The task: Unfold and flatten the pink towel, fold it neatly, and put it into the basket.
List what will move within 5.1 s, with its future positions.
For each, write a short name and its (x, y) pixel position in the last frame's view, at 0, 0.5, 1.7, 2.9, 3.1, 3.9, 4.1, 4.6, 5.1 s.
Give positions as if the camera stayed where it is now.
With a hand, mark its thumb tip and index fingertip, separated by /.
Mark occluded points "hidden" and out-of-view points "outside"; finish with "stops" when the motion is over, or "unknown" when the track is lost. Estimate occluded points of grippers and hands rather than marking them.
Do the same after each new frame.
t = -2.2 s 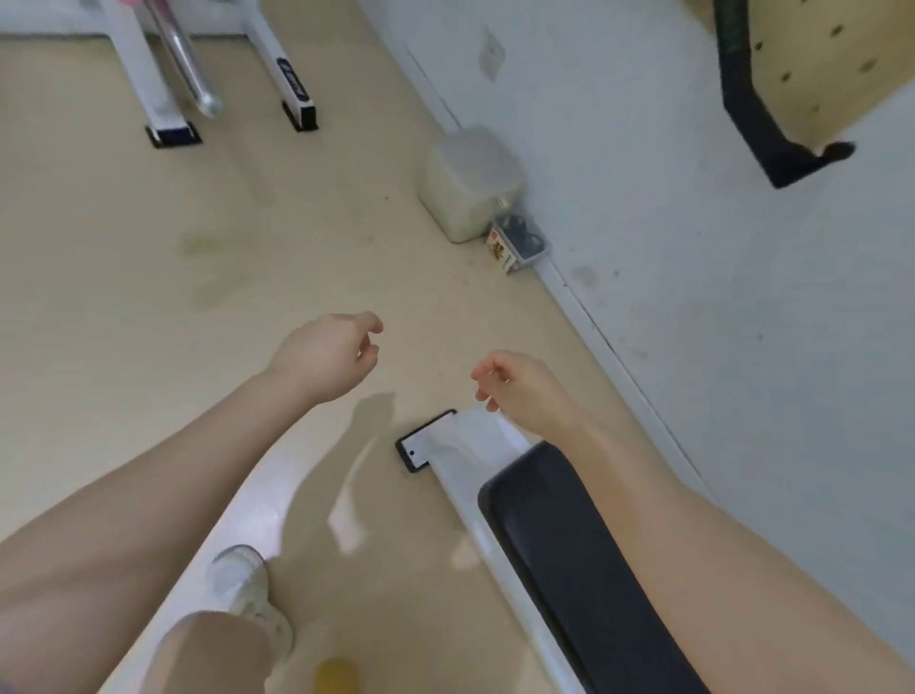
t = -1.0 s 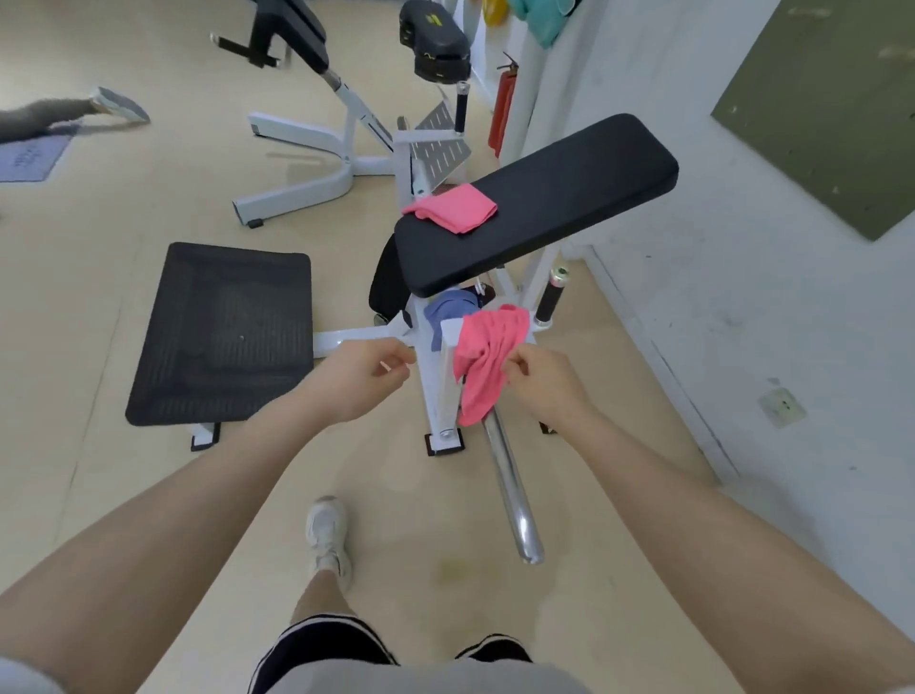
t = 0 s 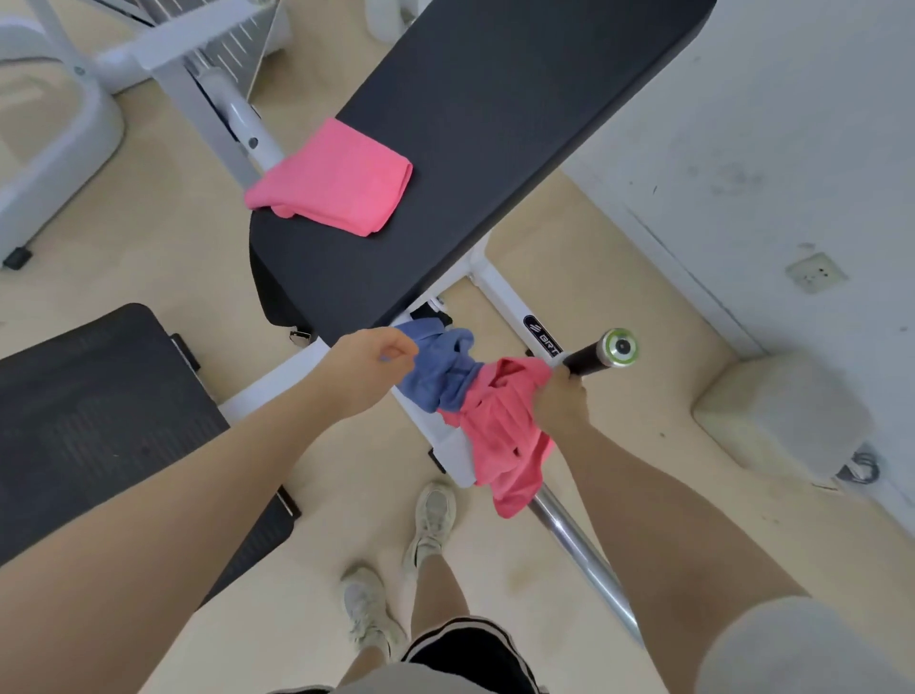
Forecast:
pink towel: (505, 426) (510, 424) outside outside outside outside outside outside outside
left hand: (402, 354)/(418, 352) (457, 338)/(479, 338) outside outside outside outside outside outside outside
right hand: (547, 390)/(566, 365) (543, 365)/(529, 367) unknown

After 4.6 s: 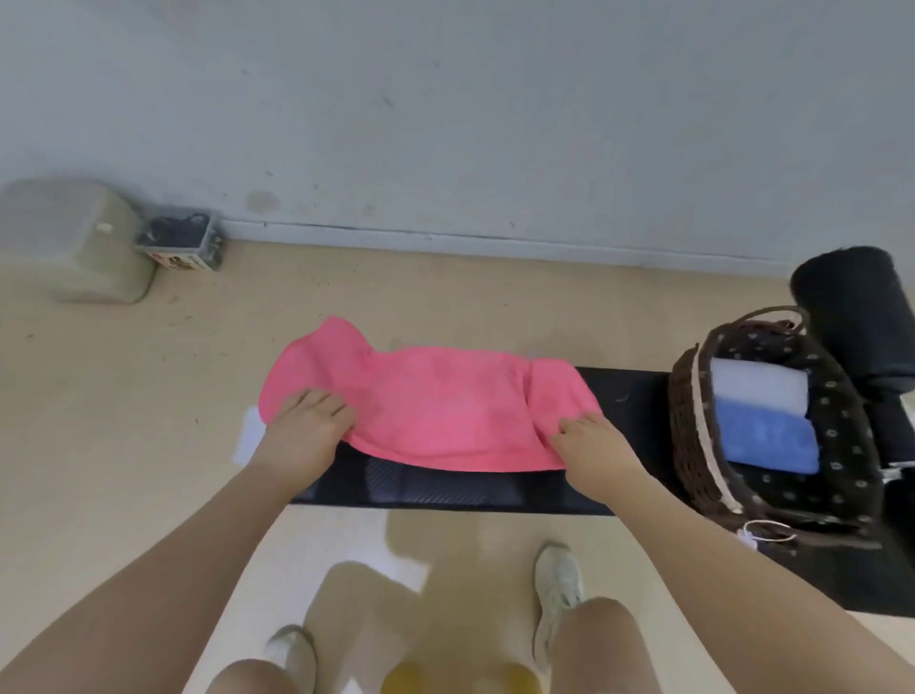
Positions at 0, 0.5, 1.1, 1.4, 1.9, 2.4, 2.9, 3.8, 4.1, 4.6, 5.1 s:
pink towel: (436, 405) (445, 431) (458, 475) (441, 437) (439, 430) (435, 437) (456, 454) (428, 423) (460, 451) (455, 447) (462, 464)
left hand: (308, 446)/(330, 439) (338, 479)/(362, 467) (409, 471)/(406, 469) (528, 424)/(530, 394) (533, 400)/(518, 363) (520, 445)/(518, 393) (358, 393)/(366, 374) (485, 400)/(469, 362) (491, 419)/(478, 367) (426, 423)/(406, 389) (293, 494)/(288, 466)
right hand: (572, 448)/(549, 438) (549, 453)/(549, 450) (585, 461)/(581, 477) (594, 407)/(594, 392) (648, 433)/(647, 425) (547, 411)/(562, 377) (424, 393)/(429, 361) (567, 380)/(558, 367) (585, 361)/(581, 360) (492, 458)/(493, 406) (402, 505)/(391, 465)

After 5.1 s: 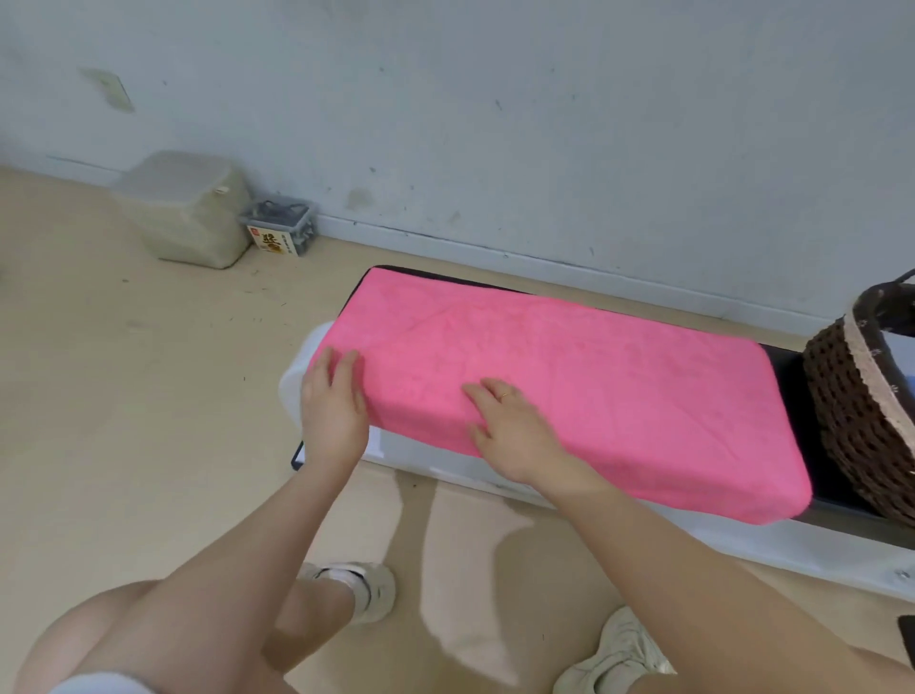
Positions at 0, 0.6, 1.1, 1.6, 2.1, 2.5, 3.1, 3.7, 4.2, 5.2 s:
pink towel: (550, 386) (536, 376) (531, 377) (533, 375) (533, 386) (461, 379) (450, 359) (494, 351) (500, 361) (571, 365)
left hand: (351, 381)/(350, 355) (326, 382)/(305, 344) (597, 461)/(603, 394) (597, 455)/(585, 391) (536, 447)/(540, 495) (372, 432)/(362, 435) (330, 405)/(337, 401) (459, 373)/(453, 358) (467, 385)/(471, 407) (437, 255)/(471, 267)
right hand: (473, 420)/(466, 376) (521, 446)/(507, 385) (701, 479)/(723, 438) (723, 501)/(716, 501) (720, 438)/(733, 433) (478, 368)/(499, 381) (427, 385)/(430, 389) (465, 380)/(459, 353) (488, 386)/(480, 375) (761, 410)/(721, 394)

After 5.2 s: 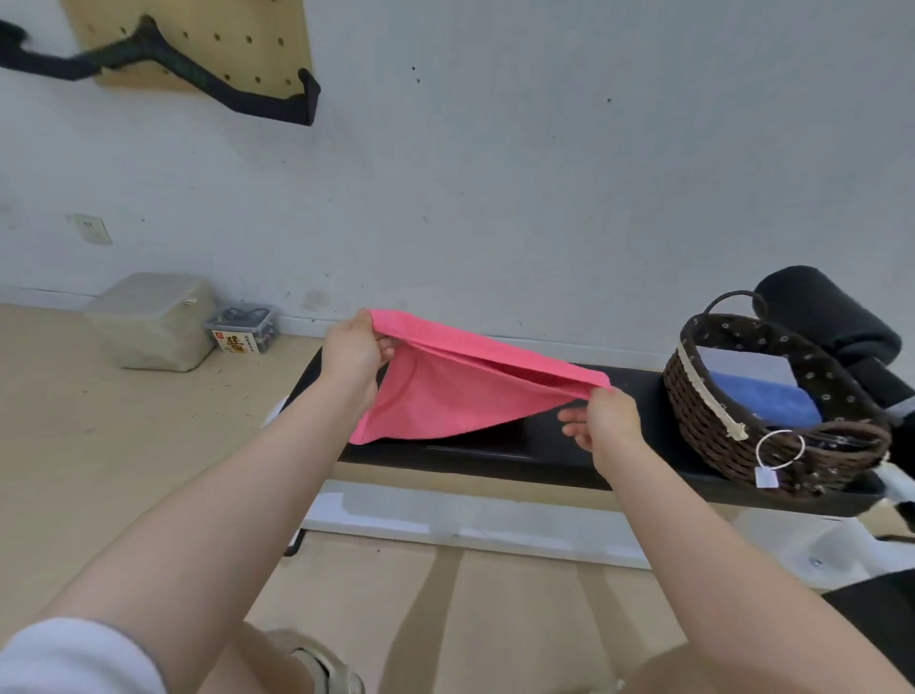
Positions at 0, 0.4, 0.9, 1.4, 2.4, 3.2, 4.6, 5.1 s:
pink towel: (465, 379) (491, 394) (506, 249) (494, 373) (501, 414) (501, 398) stops
left hand: (363, 313)/(384, 316) (346, 269)/(357, 255) (389, 181)/(411, 176) (396, 378)/(409, 382) (413, 442)/(395, 450) (430, 343)/(427, 357) (486, 398)/(473, 369) (500, 412)/(468, 366)
right hand: (600, 397)/(577, 392) (625, 286)/(626, 268) (618, 205)/(621, 191) (577, 406)/(573, 400) (605, 453)/(607, 461) (583, 371)/(576, 379) (492, 400)/(499, 378) (579, 409)/(597, 399)

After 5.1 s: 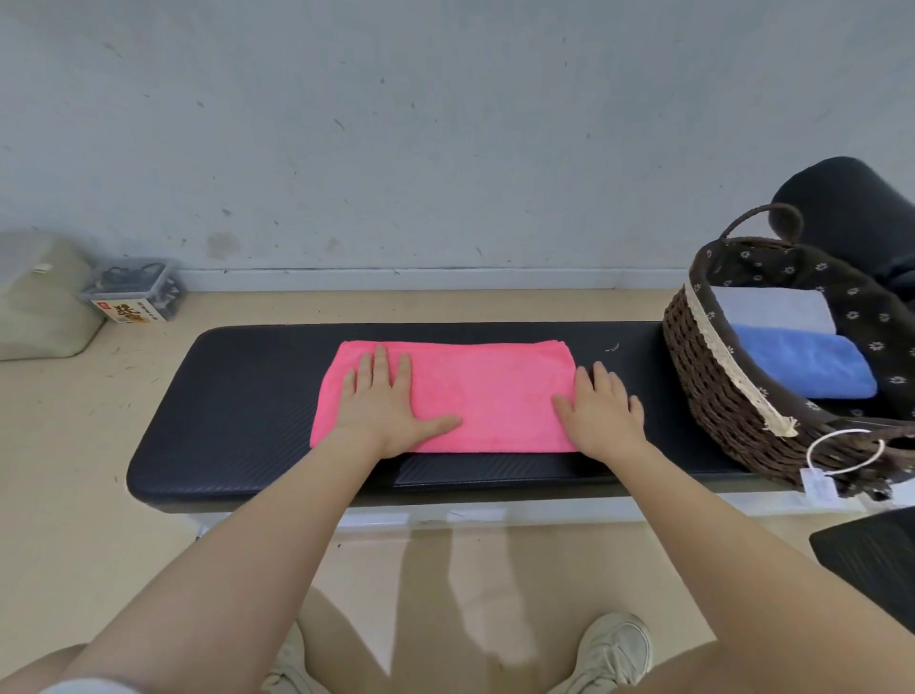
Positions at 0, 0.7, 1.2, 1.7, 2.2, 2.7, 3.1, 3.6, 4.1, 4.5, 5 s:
pink towel: (455, 396) (481, 404) (421, 420) (401, 423) (408, 417) (414, 413) (367, 416) (323, 407) (365, 383) (498, 355) (805, 330)
left hand: (455, 414)/(406, 346) (515, 436)/(482, 354) (391, 416)/(384, 370) (379, 401)/(392, 381) (390, 413)/(362, 386) (420, 442)/(406, 374) (373, 428)/(386, 377) (322, 386)/(323, 403) (351, 366)/(365, 362) (453, 323)/(464, 306) (740, 325)/(727, 288)
right hand: (559, 392)/(582, 371) (571, 372)/(564, 372) (422, 368)/(415, 331) (423, 390)/(388, 372) (385, 456)/(425, 371) (451, 402)/(455, 390) (346, 405)/(358, 396) (305, 468)/(293, 433) (368, 395)/(421, 347) (524, 388)/(526, 344) (885, 314)/(869, 284)

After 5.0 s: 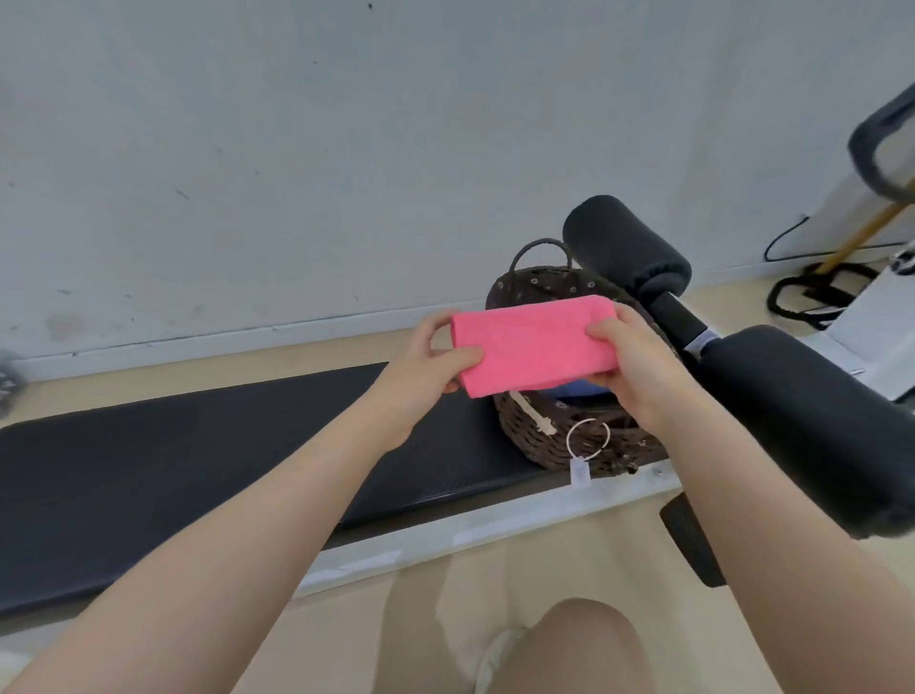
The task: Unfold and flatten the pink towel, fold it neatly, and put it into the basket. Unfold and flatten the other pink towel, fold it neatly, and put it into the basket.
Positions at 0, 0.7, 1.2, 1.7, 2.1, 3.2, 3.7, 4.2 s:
pink towel: (535, 345) (593, 406) (597, 404) (587, 406) (584, 401) hidden hidden hidden
left hand: (478, 350)/(473, 319) (557, 391)/(528, 388) (567, 397)/(560, 388) (567, 414)/(536, 408) (551, 388)/(535, 393) unknown
right hand: (588, 324)/(580, 301) (617, 405)/(611, 388) (606, 394)/(614, 366) (622, 406)/(588, 411) (587, 372)/(580, 384) unknown

